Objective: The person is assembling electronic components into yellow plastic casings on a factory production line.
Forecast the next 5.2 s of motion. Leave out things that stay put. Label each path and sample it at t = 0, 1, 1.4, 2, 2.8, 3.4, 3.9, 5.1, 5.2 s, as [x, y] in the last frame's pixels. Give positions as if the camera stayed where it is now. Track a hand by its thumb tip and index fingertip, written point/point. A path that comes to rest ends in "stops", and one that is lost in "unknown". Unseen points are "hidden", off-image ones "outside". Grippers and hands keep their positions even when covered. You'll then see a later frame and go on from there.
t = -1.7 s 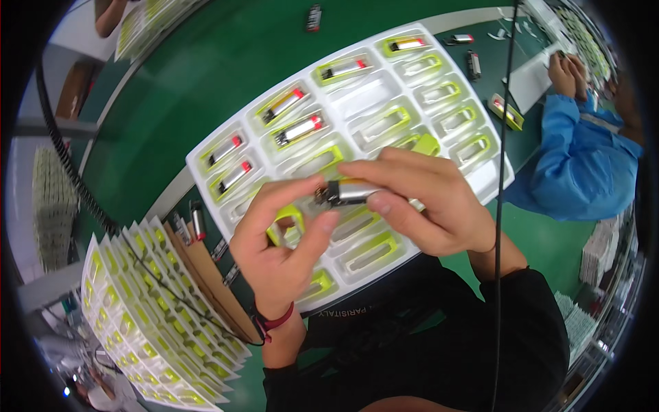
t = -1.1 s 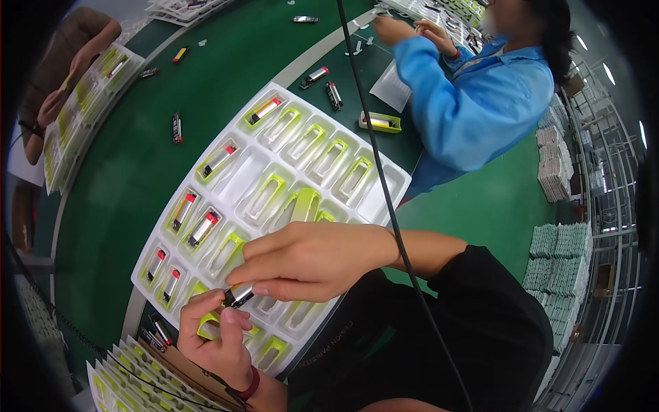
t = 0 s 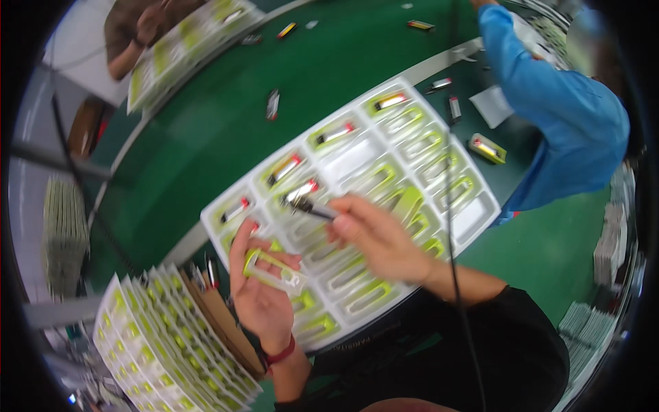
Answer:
silver battery module with red cap: [314, 209] [307, 242] [300, 239] [278, 235] [264, 241] hidden hidden [355, 158] [354, 158]
yellow-green plastic casing: [274, 271] [295, 248] [296, 243] [276, 238] [264, 243] [313, 268] [319, 275] [355, 158] [354, 158]
silver battery module with red cap: [273, 104] [273, 104] [273, 104] [273, 104] [273, 104] [273, 104] [273, 104] [185, 175] [188, 171]
left hand: [247, 278]/[250, 222] [304, 266]/[279, 232] [303, 261]/[282, 234] [288, 260]/[256, 248] [279, 257]/[247, 261] [313, 282]/[291, 251] [313, 284]/[304, 265] [186, 184]/[174, 173] [189, 181]/[175, 168]
right hand: [335, 226]/[324, 215] [339, 241]/[316, 220] [325, 236]/[315, 210] [301, 234]/[308, 211] [282, 257]/[280, 216] [331, 278]/[316, 251] [336, 277]/[337, 258] [353, 169]/[346, 143] [350, 181]/[342, 150]

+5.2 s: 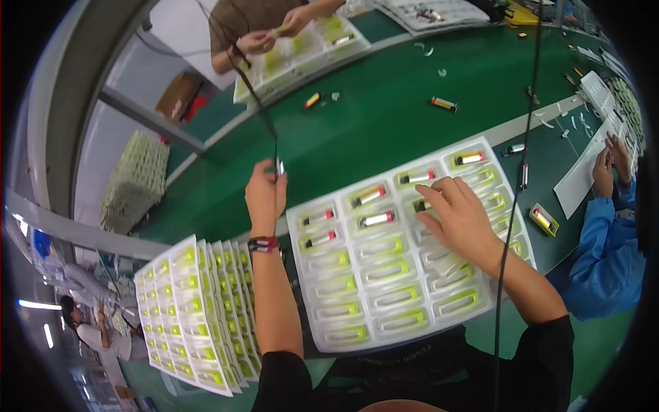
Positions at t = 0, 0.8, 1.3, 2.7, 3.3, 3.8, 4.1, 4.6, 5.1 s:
silver battery module with red cap: [279, 169] [365, 258] [369, 258] [502, 243] [505, 249] [432, 240] [390, 230] [337, 267] [327, 260]
yellow-green plastic casing: [479, 177] [479, 177] [479, 177] [479, 177] [474, 171] [405, 262] [351, 250] [337, 264] [339, 259]
left hand: [282, 180]/[271, 165] [357, 271]/[347, 241] [348, 266]/[340, 249] [456, 187]/[453, 178] [476, 179]/[475, 164] [402, 281]/[397, 251] [345, 268]/[331, 237] [340, 283]/[322, 247] [341, 279]/[321, 245]
right hand: [421, 222]/[421, 194] [397, 269]/[386, 253] [399, 272]/[393, 248] [485, 260]/[478, 239] [500, 258]/[491, 242] [430, 249]/[431, 232] [398, 246]/[404, 221] [371, 269]/[347, 251] [361, 263]/[341, 243]

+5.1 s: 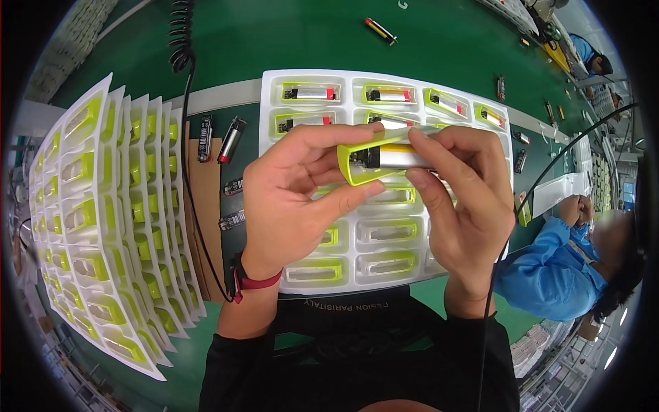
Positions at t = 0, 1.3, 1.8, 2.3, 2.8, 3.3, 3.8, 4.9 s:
silver battery module with red cap: [394, 157] [378, 140] [373, 145] hidden hidden hidden [497, 147] hidden
yellow-green plastic casing: [383, 160] [377, 140] [379, 145] [412, 202] [411, 200] [431, 219] [495, 147] hidden
silver battery module with red cap: [500, 88] [500, 88] [500, 88] [500, 88] [500, 88] [500, 88] [500, 88] [440, 77]
left hand: [374, 192]/[363, 129] [361, 181]/[331, 129] [343, 173]/[331, 120] [389, 208]/[394, 172] [400, 201]/[405, 174] [420, 221]/[431, 193] [253, 184]/[252, 166] [303, 174]/[305, 148]
right hand: [407, 176]/[412, 137] [402, 156]/[433, 132] [392, 157]/[416, 120] [436, 222]/[440, 204] [424, 215]/[435, 195] [441, 230]/[457, 203] [498, 148]/[498, 140] [447, 73]/[417, 67]

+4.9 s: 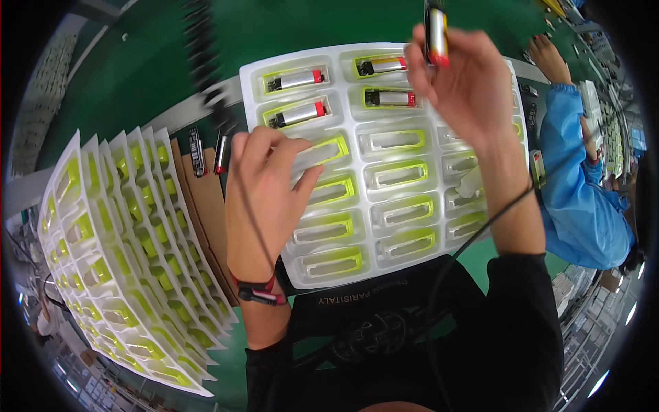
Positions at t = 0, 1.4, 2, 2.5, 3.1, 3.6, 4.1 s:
silver battery module with red cap: [437, 33] [430, 223] [384, 252] [395, 212] [420, 179] [380, 134] [395, 106]
yellow-green plastic casing: [319, 153] [377, 228] [332, 257] [323, 258] [410, 181] [371, 136] [393, 109]
left hand: [306, 168]/[302, 141] [361, 224]/[354, 197] [343, 256]/[337, 224] [332, 245]/[300, 201] [384, 195]/[368, 145] [365, 155]/[340, 120] [346, 132]/[328, 106]
right hand: [448, 33]/[413, 30] [467, 217]/[420, 165] [433, 251]/[387, 200] [402, 235]/[398, 193] [435, 193]/[438, 154] [406, 147]/[422, 97] [398, 114]/[414, 100]

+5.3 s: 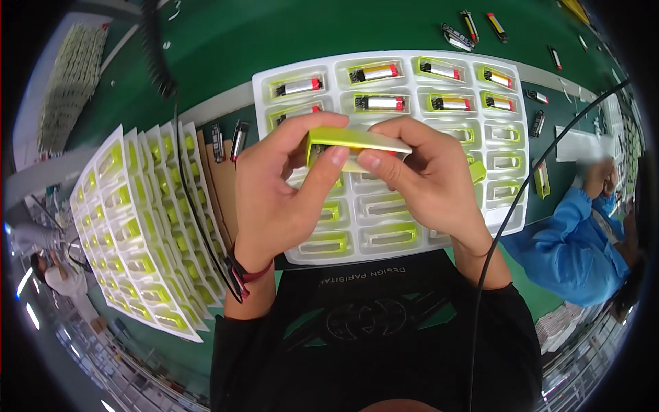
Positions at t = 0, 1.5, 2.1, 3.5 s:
silver battery module with red cap: [352, 153] [302, 147] [316, 137] [316, 137]
yellow-green plastic casing: [356, 147] [302, 149] [316, 137] [316, 137]
silver battery module with red cap: [470, 26] [387, 33] [384, 181] [440, 171]
left hand: [337, 148]/[335, 119] [294, 151]/[282, 139] [333, 183]/[333, 135] [329, 107]/[340, 91]
right hand: [363, 154]/[365, 143] [406, 35]/[380, 36] [391, 154]/[352, 149] [388, 176]/[374, 155]

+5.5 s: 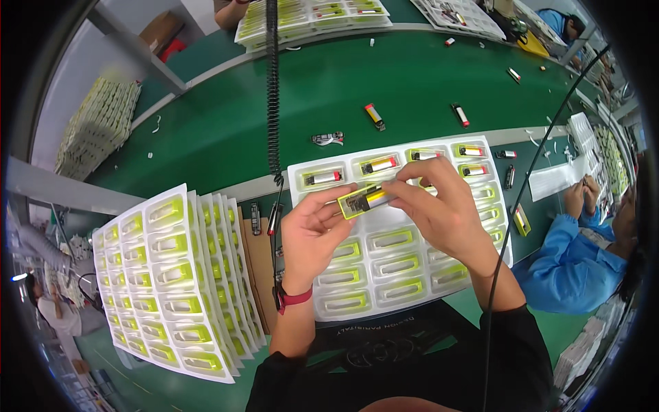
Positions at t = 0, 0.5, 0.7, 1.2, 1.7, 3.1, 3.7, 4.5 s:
silver battery module with red cap: [371, 199] [357, 199] [358, 191] [372, 191] hidden [386, 214] [388, 213] [391, 211]
yellow-green plastic casing: [364, 200] [356, 199] [357, 193] [370, 193] [386, 248] [386, 215] [387, 214] [391, 212]
silver battery module with red cap: [327, 138] [327, 138] [327, 138] [327, 138] [327, 138] [267, 156] [315, 177] [408, 174]
left hand: [351, 221]/[344, 189] [345, 221]/[340, 192] [346, 218]/[337, 192] [349, 216]/[342, 186] [366, 254]/[366, 240] [261, 158]/[266, 148] [309, 189]/[290, 153] [253, 146]/[241, 140]
right hand: [400, 203]/[395, 185] [383, 205]/[371, 185] [378, 193]/[381, 171] [375, 192]/[382, 166] [395, 257]/[392, 237] [396, 213]/[397, 207] [361, 215]/[361, 182] [428, 167]/[401, 157]

